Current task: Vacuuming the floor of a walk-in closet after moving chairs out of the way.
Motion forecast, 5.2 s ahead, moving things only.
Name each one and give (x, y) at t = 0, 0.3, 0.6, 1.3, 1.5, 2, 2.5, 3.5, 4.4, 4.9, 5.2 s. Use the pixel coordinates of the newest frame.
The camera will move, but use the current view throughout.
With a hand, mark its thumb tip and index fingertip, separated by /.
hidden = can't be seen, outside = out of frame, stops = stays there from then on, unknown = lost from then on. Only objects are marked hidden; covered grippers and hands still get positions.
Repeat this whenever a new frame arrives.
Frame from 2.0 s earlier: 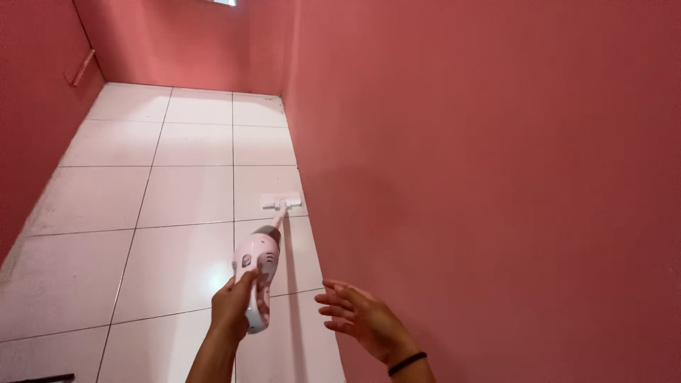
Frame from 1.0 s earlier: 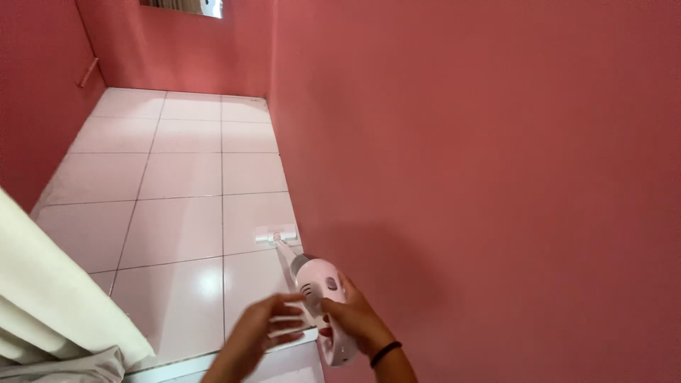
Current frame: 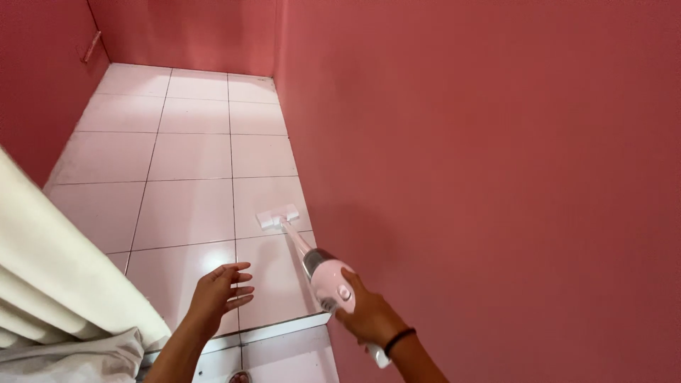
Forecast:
white stick vacuum cleaner: (327, 274) (325, 267) (324, 256) (302, 222) (300, 218) (280, 238) (269, 319) (198, 284) (132, 108) (91, 27) (55, 22)
left hand: (232, 270)/(248, 267) (222, 262)/(238, 260) (218, 264)/(233, 263) (231, 241)/(243, 242) (230, 238)/(242, 239) (218, 259)/(232, 259) (243, 330)/(255, 325) (212, 304)/(205, 307) (159, 113)/(172, 125) (118, 34)/(124, 44) (76, 12)/(83, 33)
right hand: (337, 312)/(346, 267) (339, 298)/(349, 259) (335, 291)/(347, 255) (314, 245)/(327, 220) (309, 239)/(324, 213) (284, 260)/(295, 229) (263, 359)/(282, 312) (208, 313)/(209, 271) (156, 115)/(137, 107) (122, 17)/(93, 32) outside/(49, 13)

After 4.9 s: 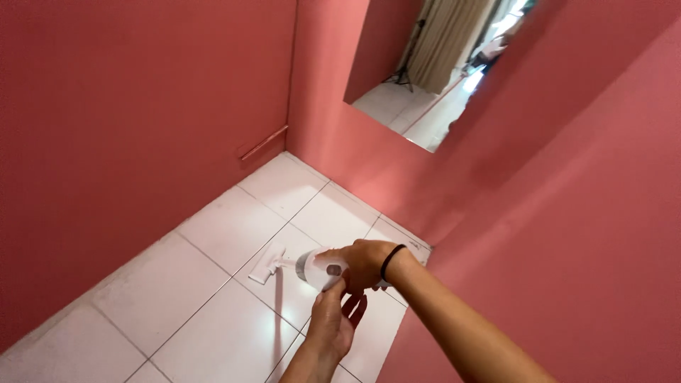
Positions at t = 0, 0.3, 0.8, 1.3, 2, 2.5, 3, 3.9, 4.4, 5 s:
white stick vacuum cleaner: (316, 267) (305, 222) (229, 202) (227, 181) (229, 163) (208, 202) (221, 203) (243, 204) (296, 157) (314, 120)
left hand: (345, 275)/(347, 275) (338, 222)/(330, 230) (264, 187)/(254, 209) (242, 168)/(238, 187) (233, 165)/(233, 173) (219, 202)/(213, 215) unknown
right hand: (355, 289)/(318, 264) (357, 228)/(310, 213) (283, 199)/(238, 187) (272, 162)/(231, 161) (278, 149)/(233, 152) (257, 177)/(221, 177) (240, 161)/(223, 167) (284, 143)/(271, 148) (325, 115)/(318, 118) (361, 84)/(353, 86)

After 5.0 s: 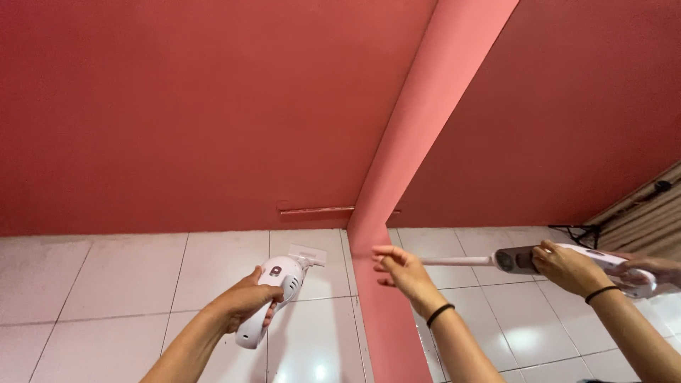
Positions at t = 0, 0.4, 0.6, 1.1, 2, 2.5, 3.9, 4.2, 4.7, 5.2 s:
white stick vacuum cleaner: (285, 272) (291, 259) (289, 252) (321, 259) (400, 266) (397, 266) (458, 267) (430, 255) (430, 239) (421, 232)
left hand: (277, 298)/(254, 268) (291, 283)/(269, 255) (292, 278)/(265, 253) (315, 290)/(287, 258) (411, 297)/(371, 268) (418, 287)/(381, 272) (365, 254)/(368, 256) (333, 260)/(337, 260) (325, 259)/(331, 259) (312, 256)/(319, 254)
right hand: (385, 257)/(375, 251) (391, 257)/(382, 250) (388, 250)/(379, 244) (427, 222)/(417, 213) (487, 269)/(480, 249) (471, 278)/(461, 260) (488, 280)/(474, 254) (453, 269)/(444, 255) (442, 245)/(440, 237) (450, 243)/(439, 220)

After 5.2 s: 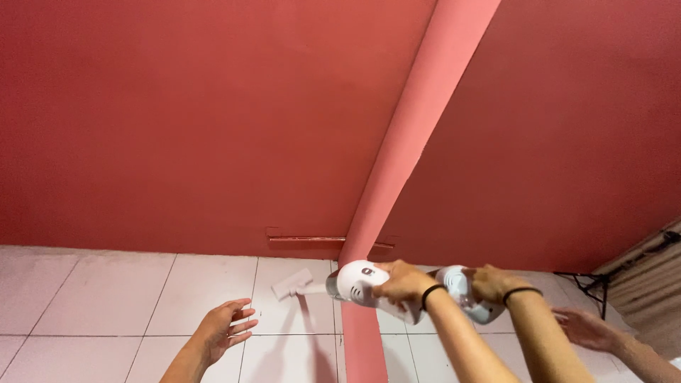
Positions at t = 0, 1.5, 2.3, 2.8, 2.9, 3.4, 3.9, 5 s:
white stick vacuum cleaner: (351, 282) (173, 337) (93, 319) (145, 270) (145, 266) (135, 253) (106, 234) outside
left hand: (238, 304)/(249, 302) outside outside outside outside outside outside outside
right hand: (377, 295)/(373, 268) (226, 340)/(188, 309) (140, 331)/(102, 303) (173, 263)/(159, 237) (173, 256)/(162, 232) (166, 256)/(150, 230) (144, 237)/(124, 210) (36, 191)/(16, 177)

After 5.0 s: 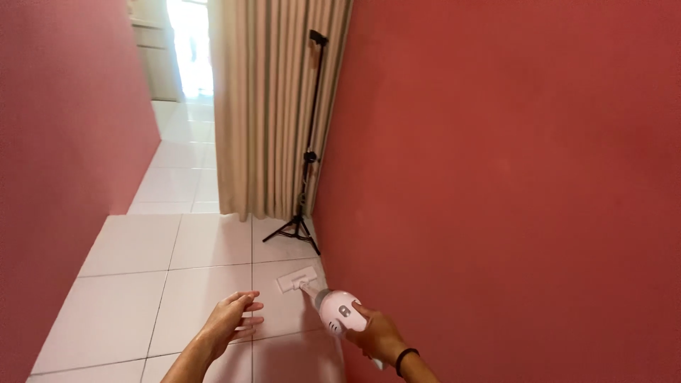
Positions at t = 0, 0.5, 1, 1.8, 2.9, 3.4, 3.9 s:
white stick vacuum cleaner: (334, 306) (334, 271) (326, 273) (279, 294) (260, 278) (222, 315) outside
left hand: (246, 298)/(255, 297) (268, 296)/(274, 297) (244, 340)/(251, 334) (253, 336)/(255, 328) (285, 313)/(249, 287) (223, 354)/(202, 325) outside
right hand: (343, 336)/(353, 305) (346, 290)/(349, 268) (335, 284)/(332, 274) (285, 298)/(282, 289) (288, 290)/(274, 294) (341, 262)/(335, 255) (341, 296)/(336, 281)

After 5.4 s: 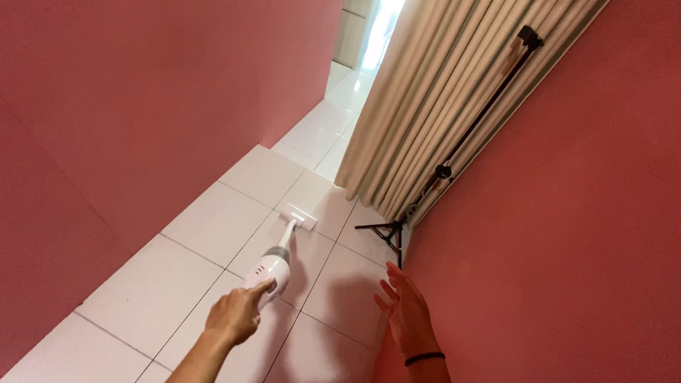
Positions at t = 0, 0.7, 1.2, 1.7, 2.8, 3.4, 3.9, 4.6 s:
white stick vacuum cleaner: (271, 268) (161, 333) (79, 370) (132, 293) (179, 276) (44, 334) (71, 288) (149, 213)
left hand: (254, 321)/(273, 283) outside/(145, 330) outside/(47, 364) (108, 318)/(103, 296) (144, 331)/(175, 290) outside/(26, 324) (39, 326)/(44, 284) (125, 249)/(128, 216)
right hand: (396, 276)/(389, 267) (336, 318)/(334, 301) (283, 321)/(287, 300) (289, 260)/(291, 247) (316, 289)/(317, 274) (247, 307)/(248, 289) (253, 273)/(255, 261) (275, 212)/(278, 207)

